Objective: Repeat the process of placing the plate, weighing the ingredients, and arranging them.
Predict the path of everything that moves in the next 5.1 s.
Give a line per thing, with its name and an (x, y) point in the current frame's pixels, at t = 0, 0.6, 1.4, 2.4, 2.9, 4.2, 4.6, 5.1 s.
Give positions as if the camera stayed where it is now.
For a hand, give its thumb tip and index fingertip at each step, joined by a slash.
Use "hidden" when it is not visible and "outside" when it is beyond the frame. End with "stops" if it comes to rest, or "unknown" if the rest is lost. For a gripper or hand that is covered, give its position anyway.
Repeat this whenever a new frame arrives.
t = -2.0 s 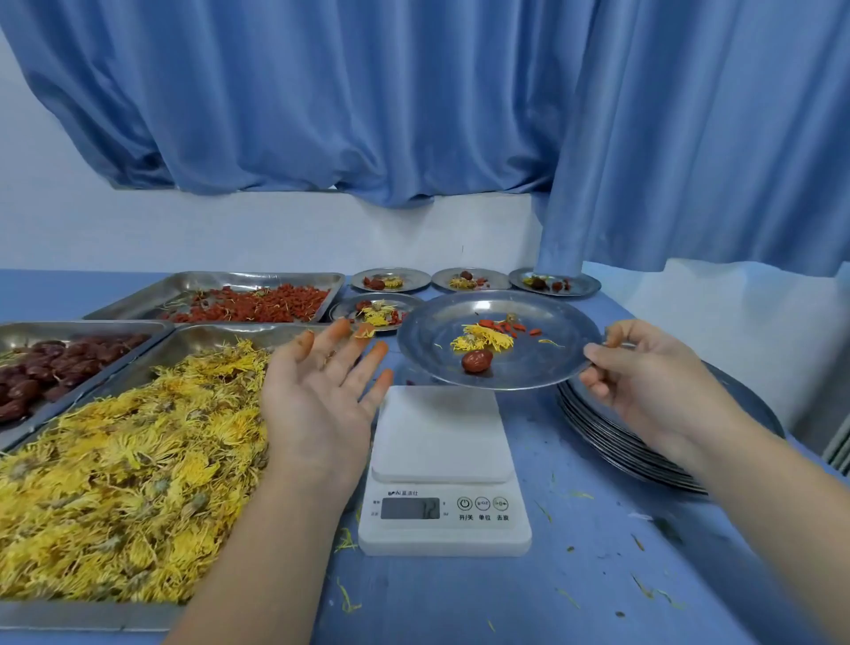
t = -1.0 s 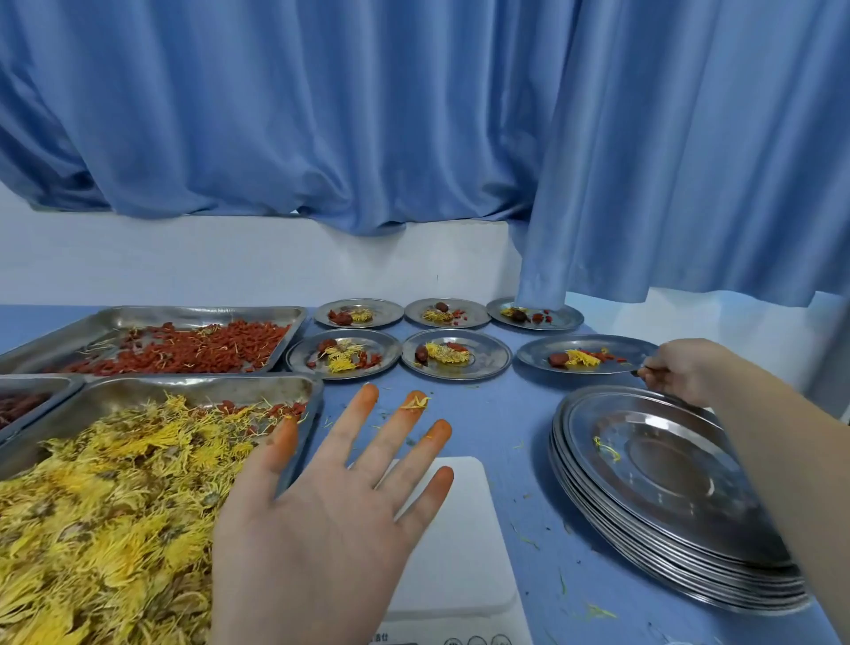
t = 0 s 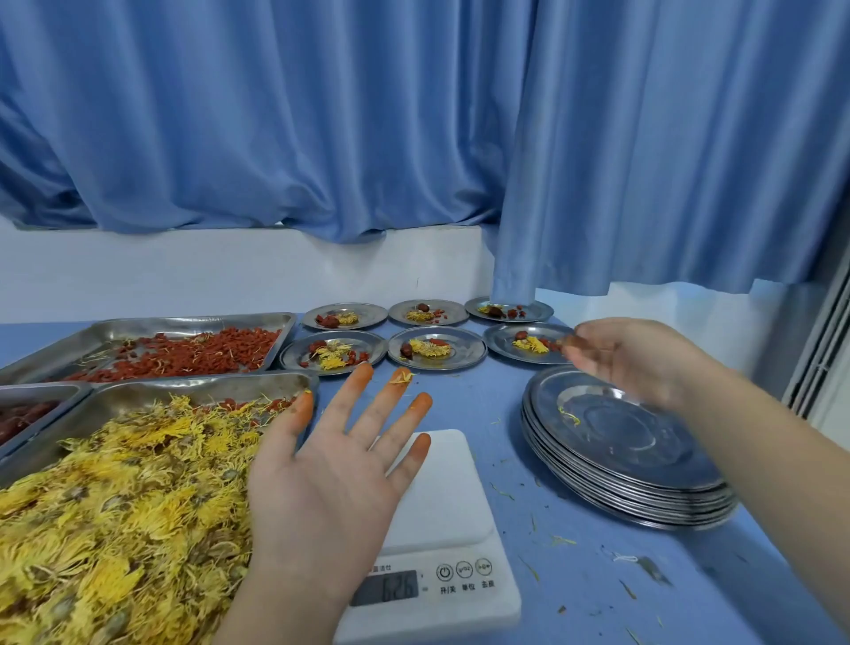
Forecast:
round steel plate: (624, 426) (631, 424) (616, 415) (559, 405) (434, 464) (421, 467) stops
left hand: (318, 387)/(383, 365) (323, 399)/(378, 389) (318, 401)/(374, 391) (300, 402)/(343, 387) (240, 408)/(277, 383) (294, 403)/(322, 395) (302, 394)/(336, 392) (377, 407)/(394, 396)
right hand: (575, 333)/(573, 333) (591, 472)/(593, 468) (598, 461)/(602, 459) (604, 448)/(605, 467) (484, 499)/(479, 516) outside/(478, 570) (521, 546)/(505, 553) (476, 473)/(465, 504)

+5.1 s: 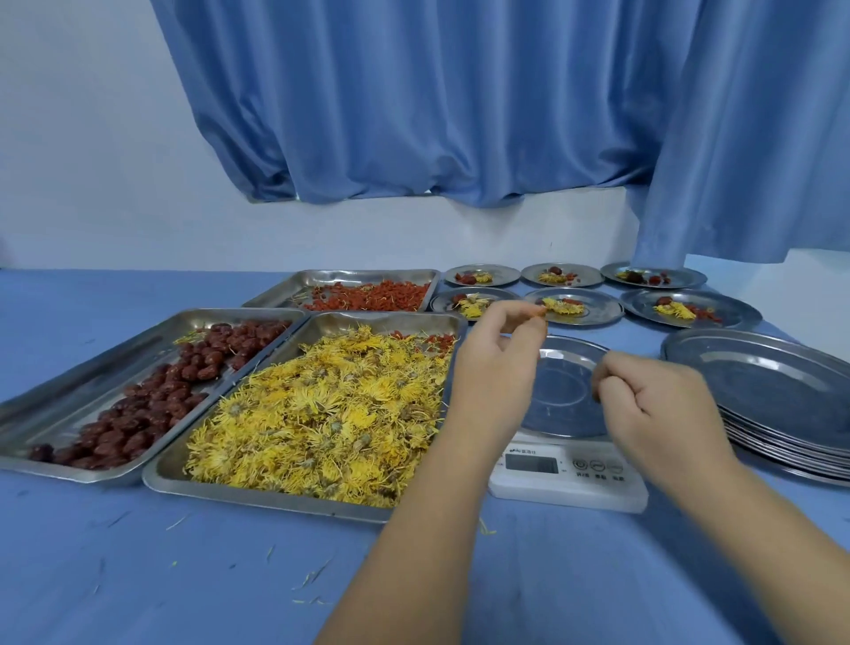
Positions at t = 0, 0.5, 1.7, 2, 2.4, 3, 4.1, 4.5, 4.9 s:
clump of dried yellow chrysanthemum: hidden hidden (398, 334) (403, 332) (405, 339) (391, 349) (541, 370) (544, 387) (544, 387)
left hand: (541, 319)/(555, 312) (395, 380)/(417, 364) (387, 329)/(393, 330) (392, 322)/(403, 324) (393, 321)/(409, 323) (375, 328)/(392, 327) (537, 361)/(554, 356) (554, 345)/(548, 354) (485, 328)/(498, 335)
right hand: (615, 382)/(603, 405) (600, 428)/(598, 444) (611, 426)/(605, 446) (609, 423)/(603, 445) (605, 425)/(595, 444) (370, 373)/(393, 346) (625, 354)/(621, 366) (620, 358)/(616, 370) (552, 374)/(590, 424)

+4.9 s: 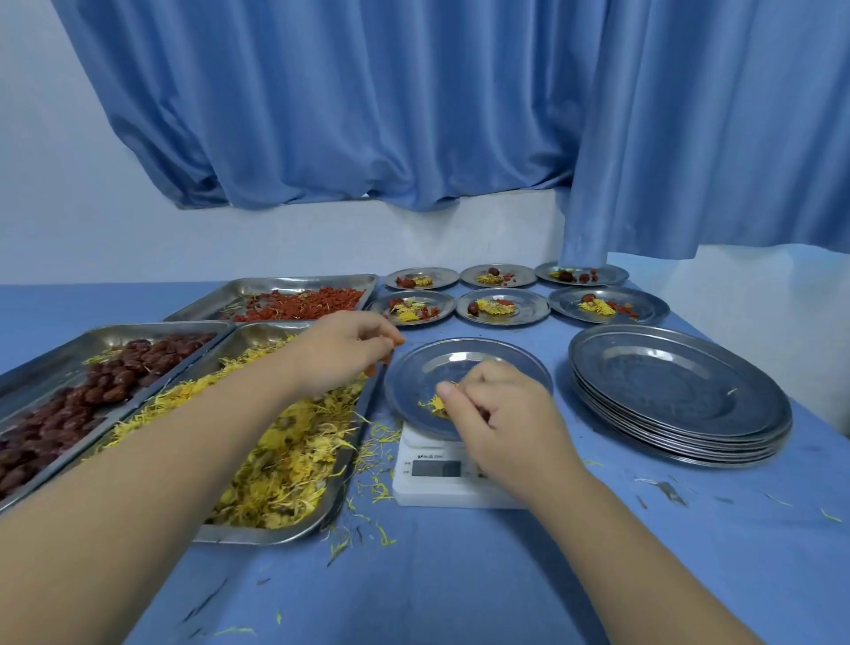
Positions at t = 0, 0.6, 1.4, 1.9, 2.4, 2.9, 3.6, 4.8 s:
dried red date: hidden hidden hidden (385, 358) (424, 382) stops
left hand: (391, 337)/(405, 343) (128, 341)/(151, 342) (158, 347)/(159, 355) (405, 339)/(416, 337) (438, 352)/(444, 345) (308, 276)/(315, 279) (321, 298)/(320, 303) (326, 325)/(337, 324)
right hand: (443, 381)/(476, 429) (329, 412)/(337, 423) (352, 390)/(360, 415) (510, 308)/(474, 332) (497, 314)/(467, 339) (433, 261)/(428, 266) (426, 273)/(420, 281) (444, 278)/(434, 282)

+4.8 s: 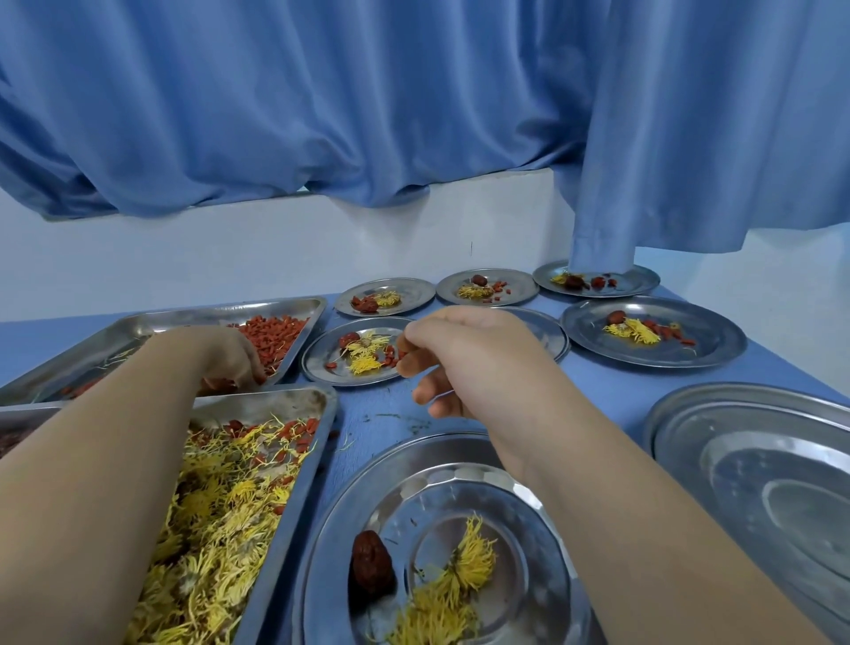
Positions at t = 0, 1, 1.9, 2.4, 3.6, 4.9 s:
round steel plate: (458, 565) (458, 565) (458, 565) (458, 565) (458, 565) (473, 403)
clump of dried yellow chrysanthemum: (445, 598) (445, 598) (445, 598) (445, 598) (445, 598) (448, 424)
dried red date: (371, 568) (371, 568) (371, 568) (371, 568) (371, 568) (373, 406)
pinch of red goji berries: hidden (241, 360) (419, 474) (429, 538) (432, 574) (428, 369)
left hand: (245, 387)/(261, 383) (233, 360)/(242, 348) (435, 441)/(447, 444) (420, 471)/(442, 457) (355, 445)/(387, 435) (138, 332)/(206, 320)
right hand: (409, 336)/(391, 344) (410, 321)/(396, 335) (455, 258)/(443, 283) (484, 369)/(506, 385) outside (622, 427)/(609, 407)

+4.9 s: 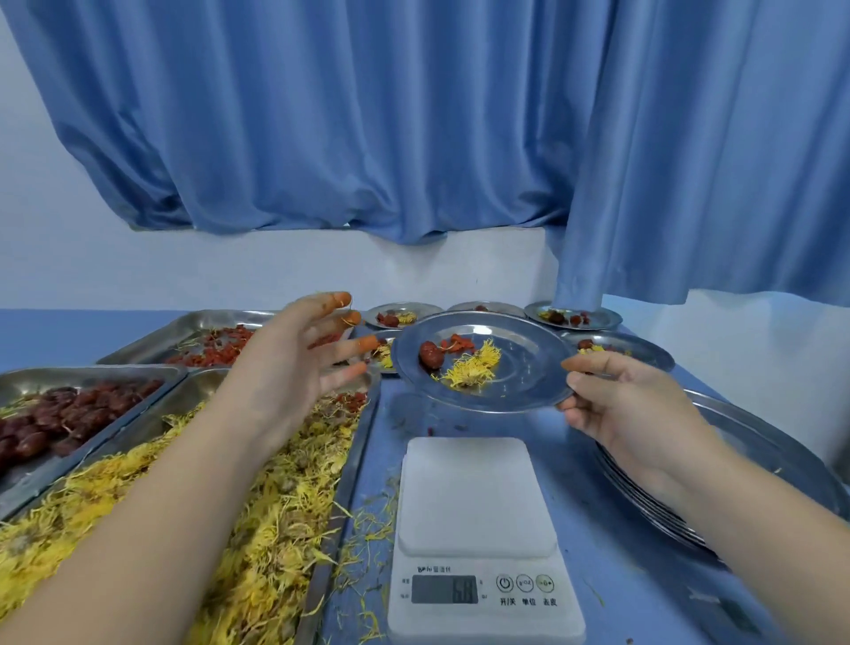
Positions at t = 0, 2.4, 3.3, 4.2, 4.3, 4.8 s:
round steel plate: (485, 360) (398, 310) (406, 313) stops
round steel plate: (757, 446) (757, 446) (757, 446) (726, 456) (728, 452) (507, 478)
clump of dried yellow chrysanthemum: (471, 367) (392, 309) (402, 313) stops
dried red date: (430, 355) (380, 304) (389, 309) stops
left hand: (329, 297)/(355, 297) (271, 299)/(309, 287) (405, 373)/(435, 373) (361, 419)/(393, 414) (362, 420)/(394, 415) (324, 411)/(351, 408)
right hand: (566, 378)/(559, 366) (419, 295)/(424, 299) (660, 435)/(642, 420) (687, 507)/(668, 490) (698, 502)/(684, 494) (578, 535)/(580, 566)

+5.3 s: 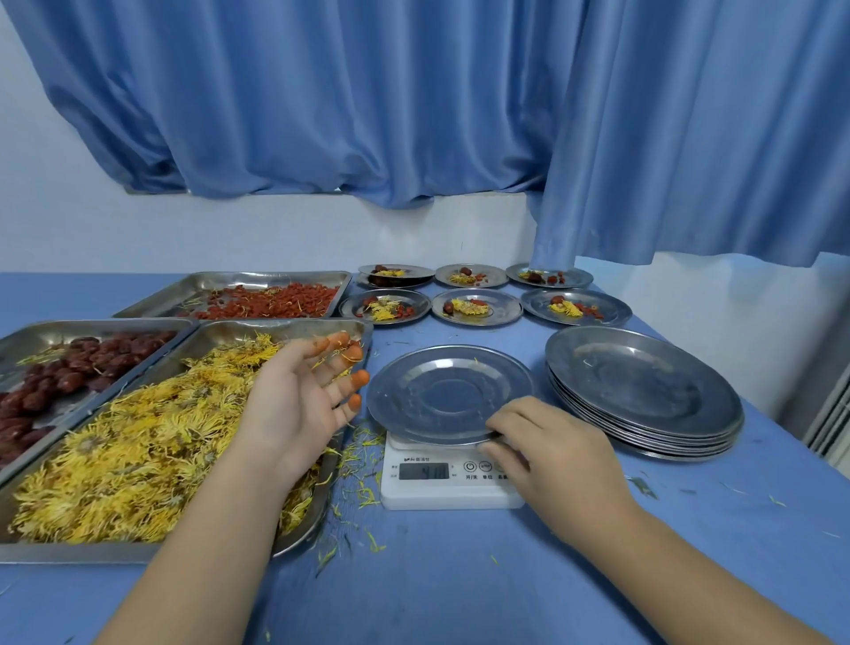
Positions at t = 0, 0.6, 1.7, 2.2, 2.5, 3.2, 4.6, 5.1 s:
dried yellow chrysanthemum flower: hidden hidden hidden hidden hidden hidden (402, 359) (464, 382)
left hand: (329, 342)/(349, 338) (337, 345)/(359, 342) (341, 342)/(360, 342) (383, 356)/(396, 355) (413, 389)/(423, 381) (293, 422)/(292, 393) (407, 344)/(421, 337) (443, 338)/(449, 346)
right hand: (487, 450)/(497, 442) (512, 451)/(513, 451) (495, 492)/(505, 469) (492, 482)/(506, 481) (475, 383)/(510, 409) (453, 436)/(506, 453) (476, 411)/(527, 435) (484, 407)/(536, 429)

